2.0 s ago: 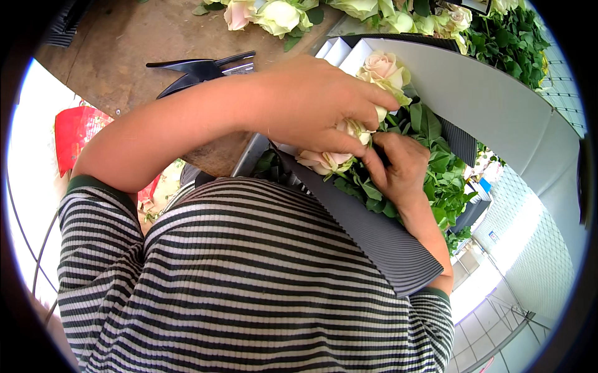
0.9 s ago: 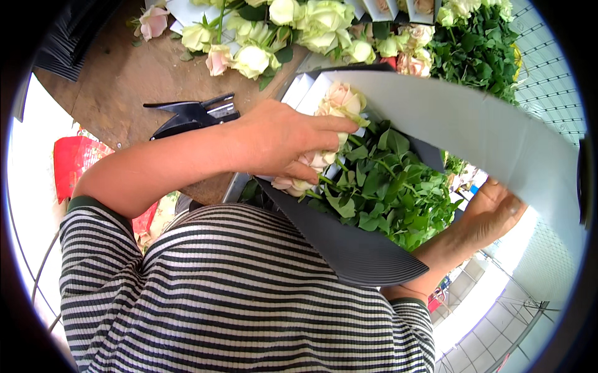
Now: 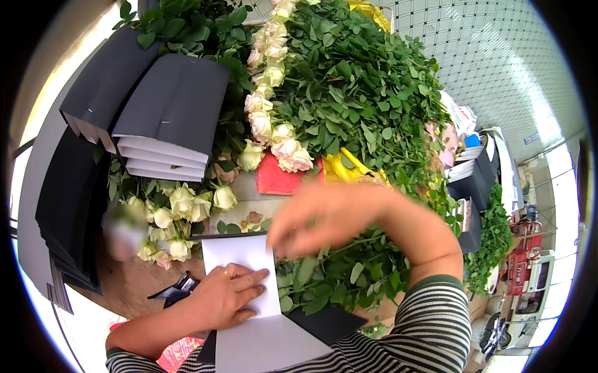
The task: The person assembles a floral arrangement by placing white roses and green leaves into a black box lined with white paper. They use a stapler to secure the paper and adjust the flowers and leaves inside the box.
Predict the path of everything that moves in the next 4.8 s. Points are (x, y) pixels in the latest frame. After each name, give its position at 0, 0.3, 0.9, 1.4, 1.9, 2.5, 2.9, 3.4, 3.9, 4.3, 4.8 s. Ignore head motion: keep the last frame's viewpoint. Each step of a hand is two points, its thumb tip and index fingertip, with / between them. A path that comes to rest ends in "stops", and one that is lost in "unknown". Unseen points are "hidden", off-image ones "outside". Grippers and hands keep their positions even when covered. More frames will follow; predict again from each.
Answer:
long white paper strip: (250, 303) (253, 298) (256, 304) (253, 311) (254, 312) (252, 315) (228, 320) (253, 344) (250, 297) (250, 293) (252, 352)
pale green rose: hidden hidden hidden (299, 132) (378, 91) outside (299, 282) (280, 305) (254, 316) (250, 319) (249, 316)
cream rose with blush center: hidden hidden hidden hidden hidden hidden hidden hidden hidden (340, 26) (253, 257)
few cream roses with leafy stems: hidden (281, 77) (324, 53) (294, 102) hidden hidden hidden hidden hidden hidden hidden
left hand: (248, 313)/(260, 290) (259, 315)/(264, 295) (260, 313)/(267, 292) (257, 314)/(267, 292) (259, 311)/(266, 292) (261, 312)/(270, 291) (252, 297)/(266, 275) (270, 317)/(259, 303) (260, 324)/(260, 310) (257, 327)/(256, 313) (256, 327)/(254, 308)
right hand: (294, 255)/(269, 246) (339, 81)/(341, 75) (384, 69)/(385, 64) (346, 131)/(338, 120) (402, 122)/(395, 109) (410, 57)/(402, 38) (380, 277)/(370, 266) (336, 301)/(329, 298) (366, 89)/(374, 75) (401, 82)/(402, 74) (371, 276)/(353, 268)

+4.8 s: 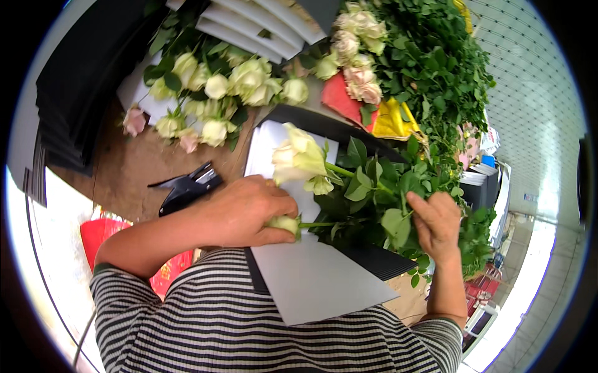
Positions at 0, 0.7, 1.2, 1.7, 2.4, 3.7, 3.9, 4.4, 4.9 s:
long white paper strip: (304, 266) (315, 274) stops
cream rose with blush center: (301, 159) (298, 192) (294, 207) (295, 213) (289, 207) (294, 209) (294, 205) (289, 207) (287, 199)
cream long-stemmed rose: hidden hidden hidden hidden hidden (294, 179) (304, 187) (297, 188) (283, 172)
cream-yellow rose: hidden hidden hidden hidden hidden hidden hidden (464, 45) (357, 134)
left hand: (290, 239)/(290, 216) (273, 233)/(294, 217) (283, 216)/(308, 170) (285, 240)/(298, 199) (283, 234)/(295, 198) (287, 234)/(314, 174) (284, 235)/(302, 172) (283, 237)/(295, 177) (277, 232)/(289, 175)
right hand: (412, 210)/(408, 195) (321, 202)/(315, 185) (318, 208)/(307, 193) (408, 43)/(411, 29) unknown

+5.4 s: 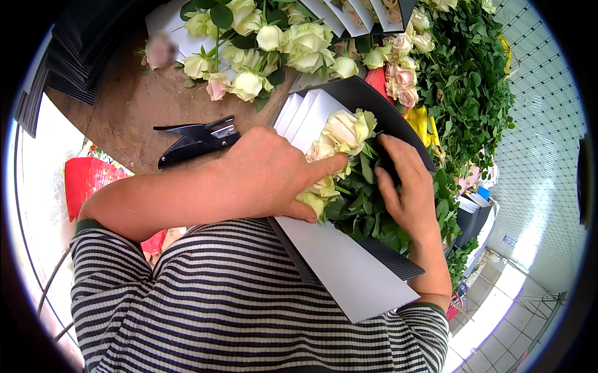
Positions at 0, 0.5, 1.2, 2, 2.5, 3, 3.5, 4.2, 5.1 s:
black corrugated wrapper with roses: (378, 107) (378, 107) (378, 107) (378, 107) (378, 107) (378, 107) (378, 107) (378, 107) (358, 124)
long white paper strip: (346, 266) (346, 266) (346, 266) (346, 266) (346, 266) (346, 266) (346, 266) (354, 180) (330, 188)
cream rose with blush center: (323, 187) (321, 191) (311, 186) (317, 189) (326, 191) (322, 192) (315, 182) hidden hidden
cream long-stemmed rose: (322, 152) (340, 171) (325, 164) (332, 166) (342, 168) (335, 170) (333, 166) hidden hidden
cream-yellow rose: (349, 131) (336, 135) (329, 136) (338, 135) (334, 136) (332, 137) (339, 145) hidden hidden
pale pink rose: hidden hidden (458, 22) hidden (355, 117) (347, 114) (344, 111) hidden hidden
left hand: (303, 212)/(332, 158) (295, 211)/(334, 164) (298, 218)/(318, 169) (296, 211)/(324, 166) (302, 210)/(325, 171) (301, 214)/(326, 169) (298, 209)/(325, 161) (356, 185)/(383, 149) (334, 198)/(355, 160)
right hand: (383, 169)/(385, 140) (356, 161)/(356, 136) (477, 71)/(478, 67) unknown

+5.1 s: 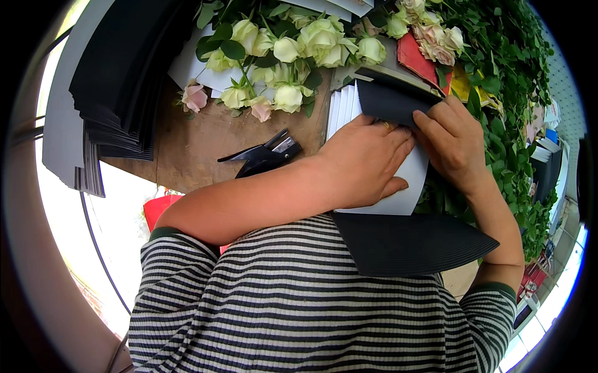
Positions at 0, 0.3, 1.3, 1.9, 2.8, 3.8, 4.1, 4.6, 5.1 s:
black plier stapler: (263, 154) (263, 154) (263, 154) (263, 154) (263, 154) (315, 131) (334, 110) (277, 99) (312, 78)
black corrugated wrapper with roses: (397, 104) (391, 110) (401, 165) (389, 162) (384, 152) (393, 161) stops
long white paper strip: (388, 177) (379, 167) (348, 160) (336, 164) (331, 150) stops
left hand: (399, 183)/(409, 139) (355, 170)/(347, 151) (364, 112)/(366, 117) (352, 86)/(344, 124) (310, 141)/(294, 110) (275, 152)/(317, 115) (310, 144)/(306, 103) (237, 99)/(275, 68) (279, 73)/(302, 46)
right hand: (423, 133)/(421, 118) (419, 138)/(412, 124) (421, 151)/(434, 143) (401, 131)/(418, 135) (384, 79)/(393, 73) (392, 87)/(400, 81) (393, 82)/(400, 80) (398, 82)/(404, 78) (398, 83)/(405, 79)

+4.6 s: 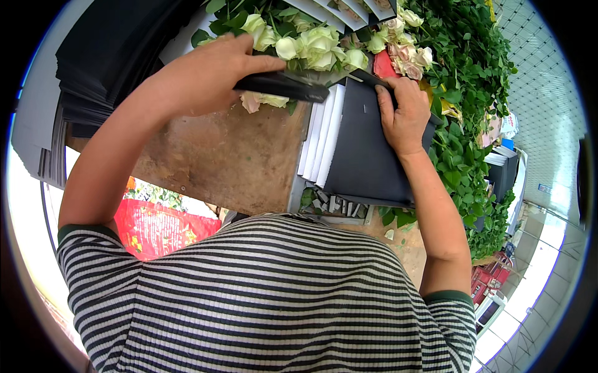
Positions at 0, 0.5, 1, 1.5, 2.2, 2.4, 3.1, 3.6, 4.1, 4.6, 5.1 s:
black plier stapler: (280, 87) (307, 76) (280, 103) (277, 183) (259, 132) (365, 70) (444, 156) (438, 148) (429, 141) (474, 164) (242, 64)
black corrugated wrapper with roses: (369, 149) (367, 151) (370, 151) (375, 146) (370, 147) (374, 148) (389, 146) (393, 148) (391, 147) (396, 147) (403, 159)
left hand: (236, 85)/(278, 61) (271, 69)/(299, 48) (246, 100)/(279, 84) (250, 179)/(278, 159) (238, 152)/(248, 117) (372, 124)/(365, 108) (391, 165)/(399, 121) (386, 170)/(400, 119) (382, 167)/(397, 117) (380, 167)/(398, 113) (254, 45)/(252, 43)
right hand: (379, 88)/(384, 84) (379, 88)/(385, 85) (380, 86)/(386, 81) (381, 84)/(387, 78) (370, 88)/(381, 85) (367, 77)/(376, 77) (443, 180)/(446, 152) (439, 169)/(437, 140) (427, 161)/(428, 134) (462, 183)/(470, 157) (427, 238)/(451, 211)

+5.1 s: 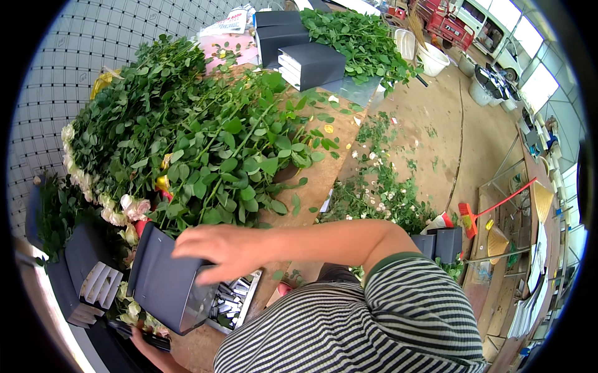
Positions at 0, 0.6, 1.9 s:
black plier stapler: (140, 336) (152, 355) hidden
left hand: (131, 330)/(135, 322) (150, 354)/(149, 361) (249, 29)/(234, 38)
right hand: (205, 282)/(179, 254) (369, 146)/(358, 139) (328, 40)/(319, 52)

